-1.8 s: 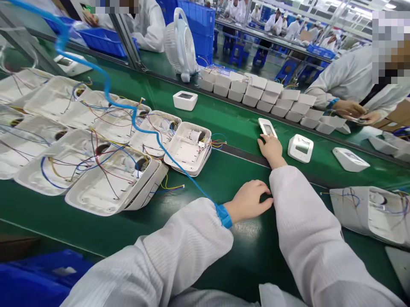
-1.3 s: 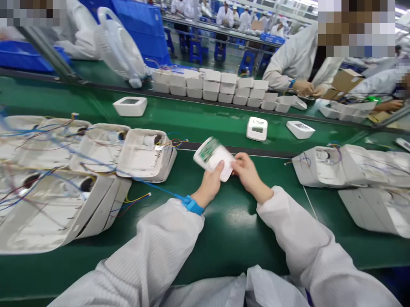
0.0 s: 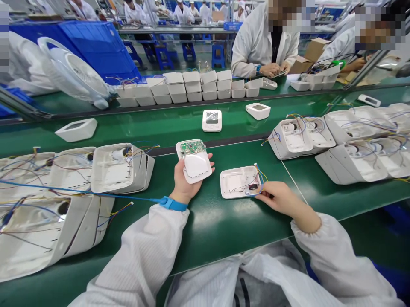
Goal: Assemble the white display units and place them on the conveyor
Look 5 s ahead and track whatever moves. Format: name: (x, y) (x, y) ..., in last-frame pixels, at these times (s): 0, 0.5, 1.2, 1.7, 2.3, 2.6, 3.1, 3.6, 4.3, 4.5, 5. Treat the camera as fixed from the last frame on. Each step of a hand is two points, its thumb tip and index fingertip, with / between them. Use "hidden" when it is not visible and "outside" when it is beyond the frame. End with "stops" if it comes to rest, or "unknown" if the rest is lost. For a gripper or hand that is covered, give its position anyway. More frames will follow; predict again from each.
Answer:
white display front panel with circuit board: (194, 160) (224, 167) (222, 169) (223, 169) (224, 168) (225, 167) (226, 172) stops
left hand: (184, 157)/(203, 151) (228, 171)/(234, 160) (229, 175)/(231, 162) (231, 179)/(231, 162) (231, 179)/(230, 167) (231, 177)/(231, 163) (229, 180)/(231, 166) stops
right hand: (257, 199)/(257, 197) (249, 168)/(246, 172) (237, 161)/(238, 164) (236, 165)/(239, 166) (233, 167)/(236, 170) (233, 165)/(237, 169) (234, 167)/(231, 150) (232, 169)/(231, 151) stops

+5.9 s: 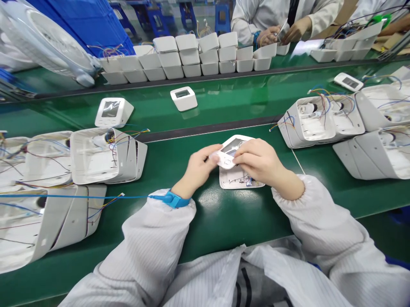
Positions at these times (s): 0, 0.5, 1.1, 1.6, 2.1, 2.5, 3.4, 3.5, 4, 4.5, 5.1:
white display front panel with circuit board: (233, 150) (229, 157) (213, 164) (209, 160) (212, 160) (213, 160) (216, 157) (215, 158) (212, 159) (213, 159) (232, 177)
white back housing with wires: (241, 177) (241, 177) (241, 177) (241, 177) (241, 177) (241, 177) (241, 177) (241, 177) (241, 177) (241, 177) (248, 188)
left hand: (221, 155)/(224, 146) (232, 185)/(227, 146) (228, 194)/(217, 150) (214, 190)/(217, 155) (217, 190)/(221, 155) (215, 190)/(221, 156) (217, 182)/(223, 154) (217, 181)/(223, 154) (210, 180)/(221, 157) (215, 181)/(219, 152) (227, 197)/(238, 165)
right hand: (237, 160)/(234, 166) (234, 163)/(232, 162) (229, 168)/(229, 167) (223, 166)/(225, 167) (224, 164)/(225, 168) (224, 165)/(225, 169) (225, 164)/(225, 164) (224, 165)/(224, 164) (231, 182)/(228, 185) (232, 174)/(231, 179) (238, 171)/(235, 173)

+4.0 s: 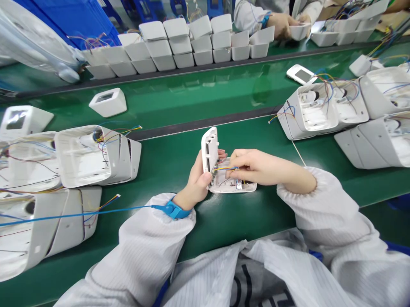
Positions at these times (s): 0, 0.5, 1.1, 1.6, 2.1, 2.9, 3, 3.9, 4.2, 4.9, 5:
white display front panel with circuit board: (209, 154) (211, 154) (232, 172) (237, 178) (223, 168) (196, 182) (200, 181) (175, 155) (168, 180) (169, 154) (201, 137)
white back housing with wires: (233, 181) (233, 181) (249, 184) (241, 184) (229, 173) (209, 164) (210, 164) (195, 156) (179, 168) (201, 150) (220, 138)
left hand: (208, 177)/(219, 152) (214, 178)/(216, 147) (227, 194)/(238, 160) (238, 202)/(242, 163) (235, 182)/(229, 152) (223, 171)/(223, 155) (223, 172)/(224, 156) (196, 149)/(200, 138) (224, 169)/(202, 140) (223, 162)/(206, 137) (225, 165)/(216, 143)
right hand: (230, 178)/(227, 181) (231, 170)/(231, 175) (238, 166)/(234, 168) (223, 150)/(220, 152) (225, 146)/(226, 140) (230, 151)/(229, 146) (230, 151)/(230, 148) (222, 158)/(222, 148) (223, 165)/(219, 150) (241, 134)/(240, 129) (253, 122)/(251, 129)

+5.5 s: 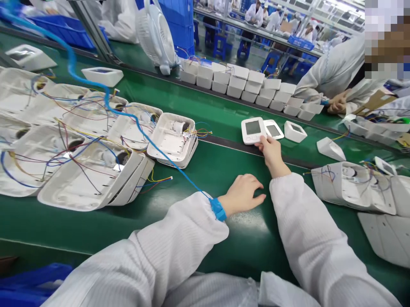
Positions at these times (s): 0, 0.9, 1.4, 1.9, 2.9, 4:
white display front panel with circuit board: (254, 130) (242, 119) stops
white back housing with wires: (254, 135) (239, 124) stops
white display front panel with circuit board: (273, 130) (268, 142) (238, 164) (244, 171) (243, 168) (239, 165)
left hand: (265, 197)/(264, 191) (260, 178)/(259, 173) (247, 162)/(252, 163) (258, 176)/(259, 168) (258, 171)/(262, 169) (253, 163)/(256, 164)
right hand: (261, 136)/(258, 139) (276, 149)/(280, 140) (250, 177)/(247, 166) (285, 146)/(290, 138) (264, 161)/(262, 163) (267, 163)/(263, 164)

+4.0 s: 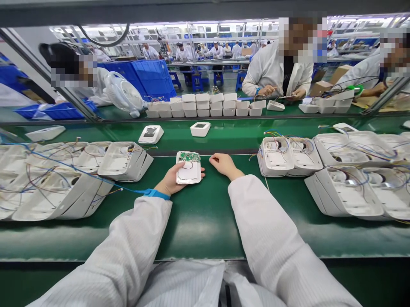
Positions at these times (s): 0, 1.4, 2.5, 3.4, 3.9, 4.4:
white display front panel with circuit board: (188, 167) (196, 175) stops
left hand: (186, 161)/(199, 163) (200, 176)/(211, 173) stops

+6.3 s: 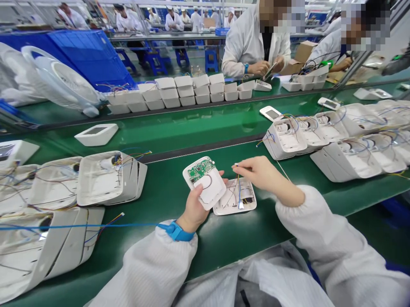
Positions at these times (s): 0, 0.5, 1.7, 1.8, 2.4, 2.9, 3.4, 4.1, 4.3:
white display front panel with circuit board: (204, 182) (205, 181) (212, 182) (211, 182) (214, 185) (215, 181) (217, 171) (209, 179) (209, 178)
left hand: (203, 184)/(217, 174) (208, 188)/(217, 174) (217, 191)/(219, 179) (216, 191)/(219, 178) (216, 191)/(224, 180) (209, 186)/(219, 178) (225, 191)/(214, 163) (216, 199)/(219, 173) (216, 197)/(219, 174)
right hand: (233, 171)/(234, 177) (225, 172)/(224, 173) (222, 179)/(225, 182) (222, 178)/(225, 180) (222, 178)/(216, 164) (222, 176)/(221, 162) (227, 176)/(220, 176) (222, 182)/(222, 183) (221, 182)/(222, 184)

